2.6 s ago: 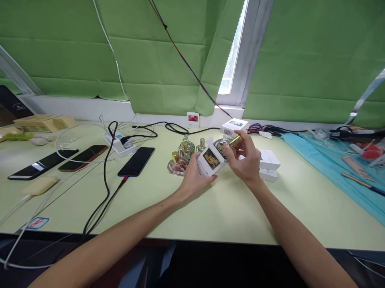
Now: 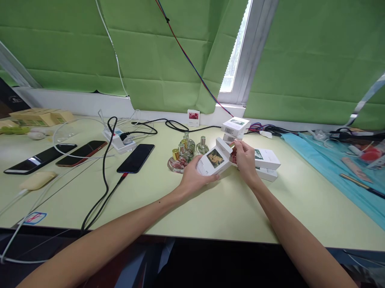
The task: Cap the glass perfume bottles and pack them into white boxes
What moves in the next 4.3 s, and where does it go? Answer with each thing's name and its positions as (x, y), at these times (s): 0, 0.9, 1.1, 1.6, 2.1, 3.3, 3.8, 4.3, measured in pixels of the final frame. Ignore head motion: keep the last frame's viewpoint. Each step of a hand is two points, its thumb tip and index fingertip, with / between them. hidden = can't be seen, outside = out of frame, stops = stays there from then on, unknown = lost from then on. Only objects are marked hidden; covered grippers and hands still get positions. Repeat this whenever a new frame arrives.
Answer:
right hand: (235, 137)/(230, 148) (237, 136)/(227, 146) (236, 137)/(228, 146) (233, 140)/(228, 146) (231, 141)/(228, 148) (225, 147)/(229, 151) stops

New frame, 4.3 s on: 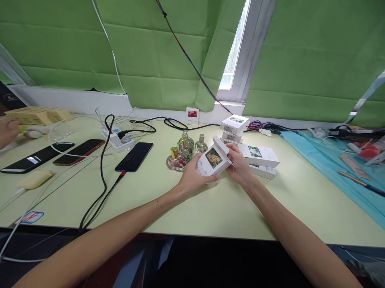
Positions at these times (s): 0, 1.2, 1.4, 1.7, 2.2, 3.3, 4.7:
left hand: (219, 176)/(208, 158) (219, 176)/(209, 157) (221, 177)/(210, 156) (222, 180)/(212, 158) (222, 175)/(212, 155) (219, 164)/(207, 143) (217, 161)/(206, 141)
right hand: (221, 146)/(226, 150) (216, 151)/(221, 147) (220, 146)/(223, 144) (221, 146)/(224, 144) (222, 145)/(223, 139) (217, 147)/(221, 143) (213, 152)/(214, 145)

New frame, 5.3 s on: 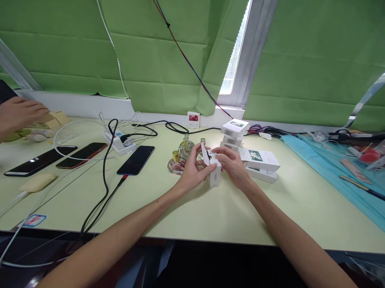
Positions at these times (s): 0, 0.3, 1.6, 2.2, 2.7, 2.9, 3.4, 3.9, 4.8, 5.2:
left hand: (217, 164)/(208, 144) (217, 163)/(207, 144) (213, 160)/(215, 150) (212, 161)/(214, 153) (211, 160)/(214, 154) (211, 160)/(214, 154) (210, 160)/(213, 155) (209, 160)/(212, 155) (213, 160)/(217, 152) (213, 161)/(216, 150)
right hand: (216, 155)/(213, 154) (214, 158)/(213, 155) (212, 161)/(210, 152) (211, 162)/(212, 151) (211, 163)/(212, 150) (210, 164)/(212, 150) stops

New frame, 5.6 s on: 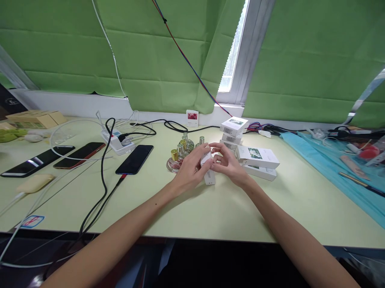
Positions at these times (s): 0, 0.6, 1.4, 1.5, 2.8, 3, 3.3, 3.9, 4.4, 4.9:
white box with yellow flower picture: (208, 168) (207, 166) (208, 166) (208, 166) (209, 166) (210, 165) (216, 161) (216, 161) (221, 158) (218, 155)
left hand: (212, 159)/(214, 150) (210, 157)/(214, 149) (210, 158)/(215, 151) (210, 158)/(215, 152) (213, 162)/(216, 155) (214, 163)/(217, 152) (219, 172)/(217, 149) (212, 168)/(213, 169) (218, 184)/(221, 185) (221, 187)/(222, 189)
right hand: (209, 165)/(209, 147) (208, 162)/(209, 146) (206, 166)/(206, 140) (206, 167)/(207, 140) (208, 166)/(208, 144) (207, 164)/(208, 143) (205, 161)/(211, 142) (216, 154)/(214, 148) (222, 148)/(224, 154) (219, 154)/(220, 155)

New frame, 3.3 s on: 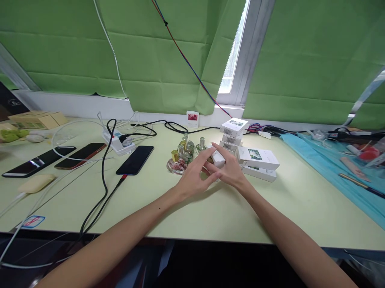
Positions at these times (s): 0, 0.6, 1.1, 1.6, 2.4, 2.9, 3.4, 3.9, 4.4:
white box with yellow flower picture: (216, 162) (216, 162) (221, 159) (218, 156) (210, 144) (196, 139) stops
left hand: (219, 173)/(217, 150) (212, 169)/(213, 170) (218, 185)/(221, 185) (221, 188)/(222, 190) (219, 189)/(221, 191) (218, 189)/(220, 191) stops
right hand: (206, 162)/(211, 143) (216, 155)/(214, 149) (222, 150)/(224, 154) (219, 155)/(221, 156) (213, 141)/(212, 142) (207, 138)/(198, 130) (206, 138)/(196, 127) (217, 131)/(213, 121) (224, 133)/(228, 122)

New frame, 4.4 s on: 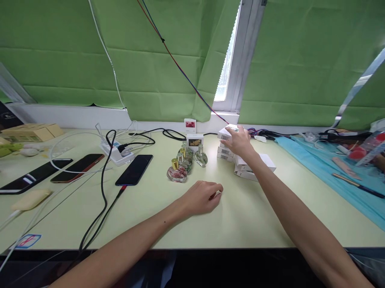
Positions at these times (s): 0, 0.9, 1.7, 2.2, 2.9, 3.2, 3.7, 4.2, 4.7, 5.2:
white box with green and white flower picture: (229, 133) (233, 132) (213, 140) (203, 147) (198, 147) (202, 150) (216, 167) stops
left hand: (219, 194)/(220, 199) (219, 195)/(221, 199) (212, 170)/(211, 182) (198, 157)/(204, 170) (204, 158)/(201, 155) (209, 163)/(205, 160) (221, 183)/(215, 179) (215, 180)/(215, 169) (214, 174)/(204, 152) (211, 172)/(208, 158)
right hand: (222, 139)/(225, 129) (223, 136)/(223, 134) (214, 147)/(215, 135) (203, 166)/(211, 146) (202, 171)/(211, 145) (211, 159)/(219, 140) (231, 146)/(227, 142) (228, 147)/(219, 151) (228, 149)/(219, 150) (234, 151)/(223, 158)

